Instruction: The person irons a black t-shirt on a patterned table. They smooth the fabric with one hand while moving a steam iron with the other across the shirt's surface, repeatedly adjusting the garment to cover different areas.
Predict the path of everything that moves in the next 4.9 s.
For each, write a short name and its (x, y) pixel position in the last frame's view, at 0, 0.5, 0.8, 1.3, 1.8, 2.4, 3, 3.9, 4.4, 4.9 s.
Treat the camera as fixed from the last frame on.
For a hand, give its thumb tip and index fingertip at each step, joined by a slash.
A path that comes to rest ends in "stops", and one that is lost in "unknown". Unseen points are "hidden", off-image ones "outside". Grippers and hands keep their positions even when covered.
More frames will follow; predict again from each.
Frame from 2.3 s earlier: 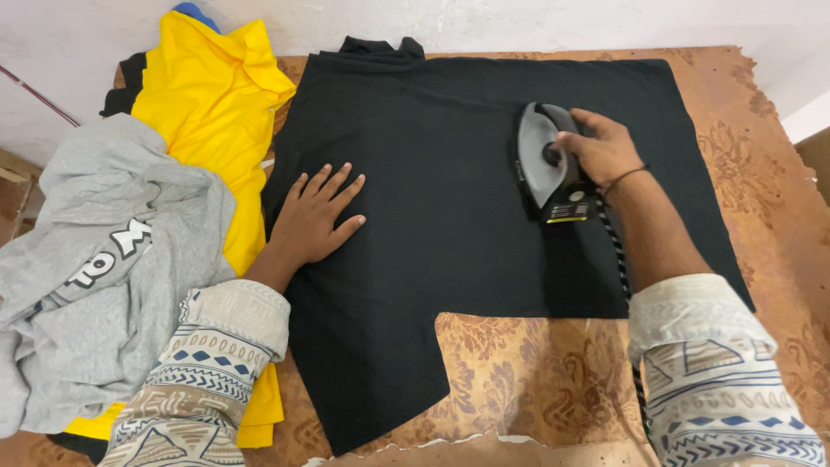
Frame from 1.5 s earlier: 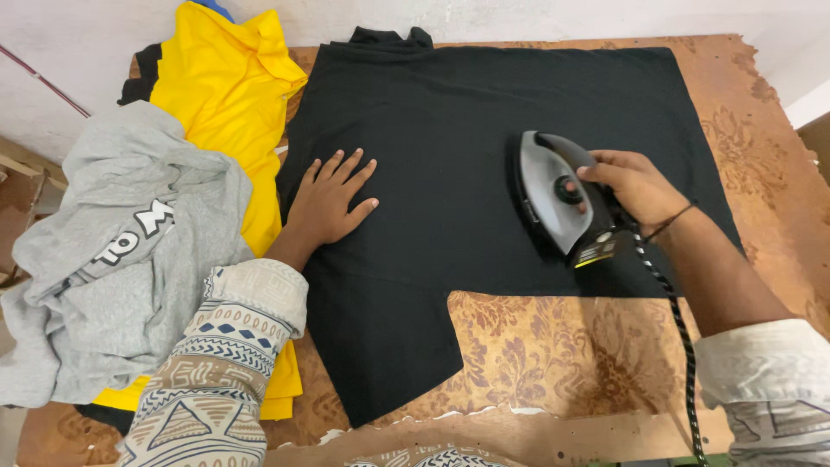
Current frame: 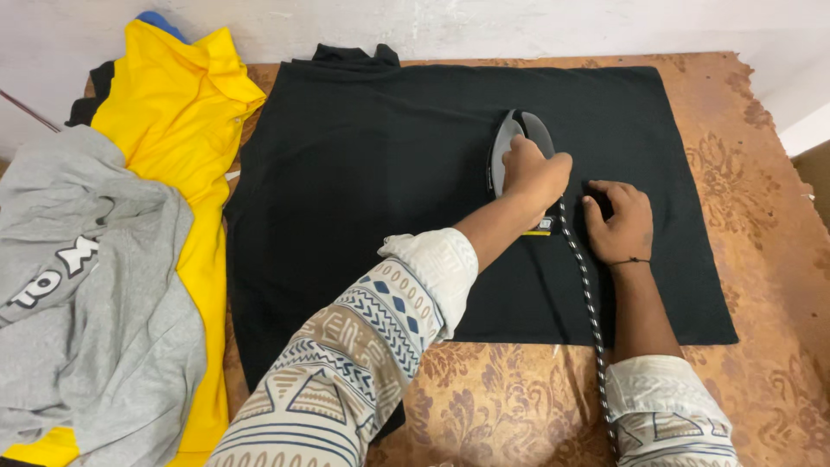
grey and black steam iron: (521, 171) (481, 165) (478, 124) (537, 139) (567, 127) (601, 114) (626, 118) (603, 119) (450, 185) (358, 197)
left hand: (561, 163)/(524, 148) (514, 144)/(477, 115) (510, 97)/(476, 74) (583, 116)/(539, 87) (620, 95)/(575, 80) (658, 82)/(616, 67) (689, 87)/(629, 65) (655, 84)/(612, 62) (470, 162)/(451, 134) (353, 176)/(319, 148)
right hand: (587, 200)/(592, 186) (594, 204)/(594, 192) (592, 199)/(593, 189) (612, 200)/(606, 186) (617, 197)/(622, 182) (645, 186)/(650, 181) (649, 189)/(647, 180) (650, 183)/(645, 187) (636, 188)/(628, 191) (631, 185)/(625, 191)

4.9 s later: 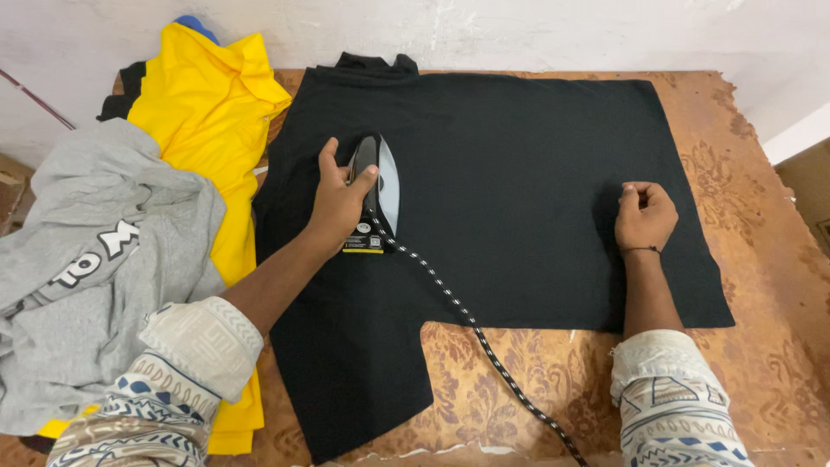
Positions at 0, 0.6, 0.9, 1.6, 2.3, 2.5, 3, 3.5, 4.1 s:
grey and black steam iron: (371, 195) (332, 206) (434, 237) (476, 244) (578, 228) (675, 246) (659, 264) (493, 349) (487, 366)
left hand: (373, 170)/(338, 144) (329, 187)/(300, 157) (445, 230)/(418, 191) (348, 224)/(330, 190) (346, 226)/(327, 191) (347, 227)/(329, 191) (347, 224)/(329, 191) (343, 224)/(328, 193) (363, 274)/(342, 213)
right hand: (633, 185)/(627, 191) (625, 187)/(621, 193) (624, 187)/(621, 194) (556, 193)/(566, 191) (580, 221)/(587, 189) (684, 235)/(685, 222) (687, 283)/(683, 281) (526, 400)/(501, 357) (548, 403)/(509, 352)

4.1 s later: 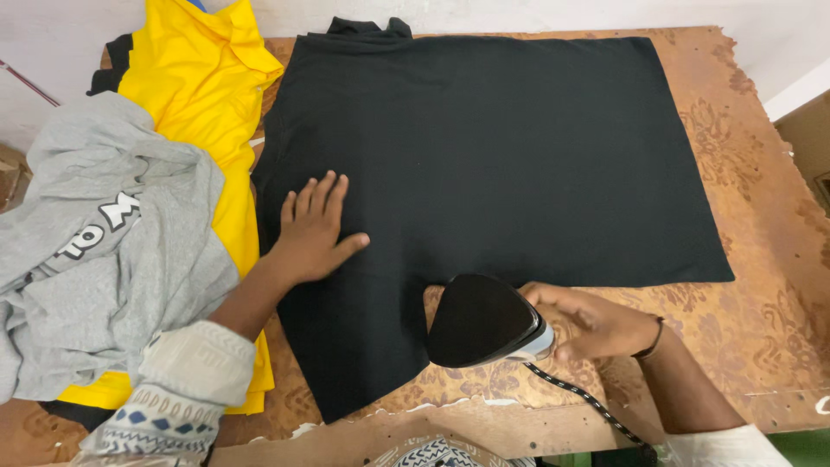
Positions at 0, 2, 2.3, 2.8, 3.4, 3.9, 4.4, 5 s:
black t-shirt: (473, 166) (491, 171) (492, 179) (483, 201) (474, 201) (478, 196) (475, 208) (475, 208)
left hand: (364, 240)/(339, 179) (374, 47)/(352, 10) (390, 221)/(366, 168) (356, 269)/(333, 217) (377, 182)/(353, 144) (387, 77)/(375, 76) (379, 92)/(354, 54) (382, 194)/(364, 147)
right hand: (550, 356)/(512, 310) (673, 61)/(691, 25) (558, 209)/(578, 167) (570, 255)/(608, 195) (567, 187)/(579, 163) (551, 180)/(560, 154) (553, 180)/(561, 154) (553, 189)/(566, 161)

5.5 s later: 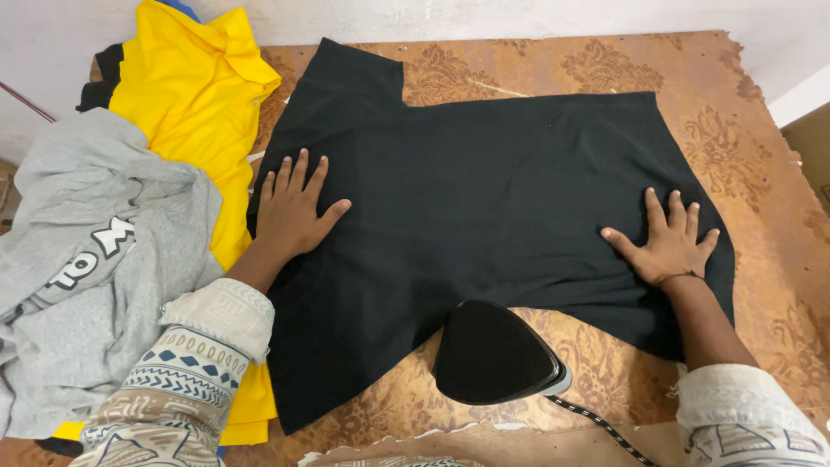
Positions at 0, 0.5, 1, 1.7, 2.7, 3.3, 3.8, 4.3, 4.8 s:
grey and black steam iron: (499, 355) (499, 355) (504, 368) (503, 209) (555, 174) (643, 160) (637, 173) (580, 176) (534, 150)
left hand: (346, 203)/(321, 157) (344, 202)/(320, 158) (388, 243)/(372, 185) (385, 242)/(389, 213) (334, 176)/(312, 132) (334, 175)/(312, 130) (324, 169)/(299, 129) stops
right hand: (602, 235)/(650, 189) (598, 287)/(591, 223) (560, 425)/(553, 393) (519, 202)/(515, 150) (566, 140)/(572, 123) (660, 119)/(675, 108) (654, 154)/(649, 128) (605, 151)/(600, 126) (545, 129)/(550, 107)

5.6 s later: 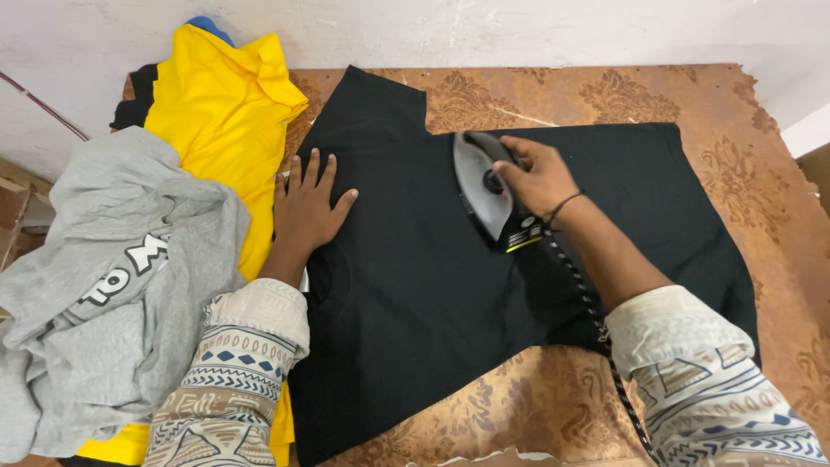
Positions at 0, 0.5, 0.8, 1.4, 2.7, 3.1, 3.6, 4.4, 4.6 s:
grey and black steam iron: (495, 189) (595, 188) (469, 208) (445, 211) (370, 214) (347, 189) (365, 133) (383, 118) (393, 131)
left hand: (353, 194)/(330, 157) (355, 195)/(331, 158) (350, 198)/(332, 155) (479, 175)/(418, 156) (372, 183)/(319, 161) (352, 150)/(300, 134) (377, 97)/(339, 82) (399, 87)/(371, 71) (410, 99)/(383, 83)
right hand: (500, 166)/(505, 141) (605, 160)/(610, 148) (511, 154)/(507, 138) (538, 175)/(542, 152) (545, 176)/(547, 157) stops

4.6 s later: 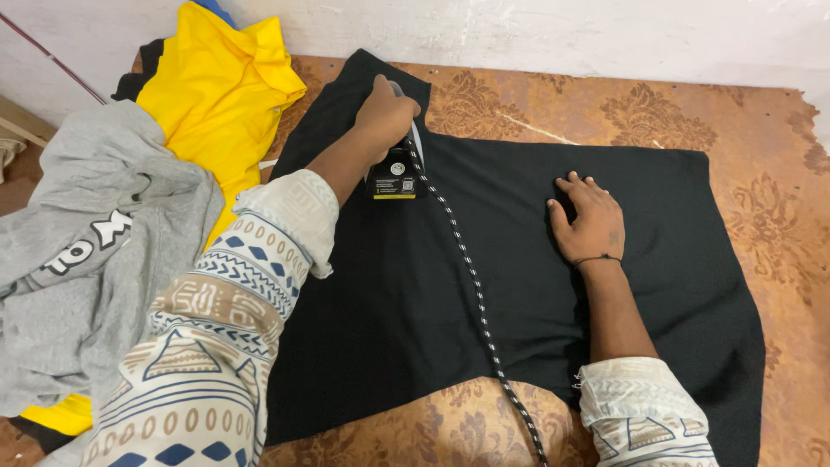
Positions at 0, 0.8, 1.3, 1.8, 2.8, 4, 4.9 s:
grey and black steam iron: (394, 140) (406, 127) (398, 124) (358, 107) (427, 258) (614, 224) (618, 216)
left hand: (412, 108)/(389, 88) (410, 87)/(367, 68) (401, 81)/(366, 73) (358, 58)/(326, 55) (406, 213)/(391, 184) (364, 235)/(346, 189) (359, 234)/(342, 188)
right hand: (553, 204)/(560, 181) (556, 203)/(565, 179) (559, 203)/(567, 183) (558, 201)/(565, 183) (561, 201)/(567, 190) (624, 221)/(643, 174) (625, 208)/(644, 163)

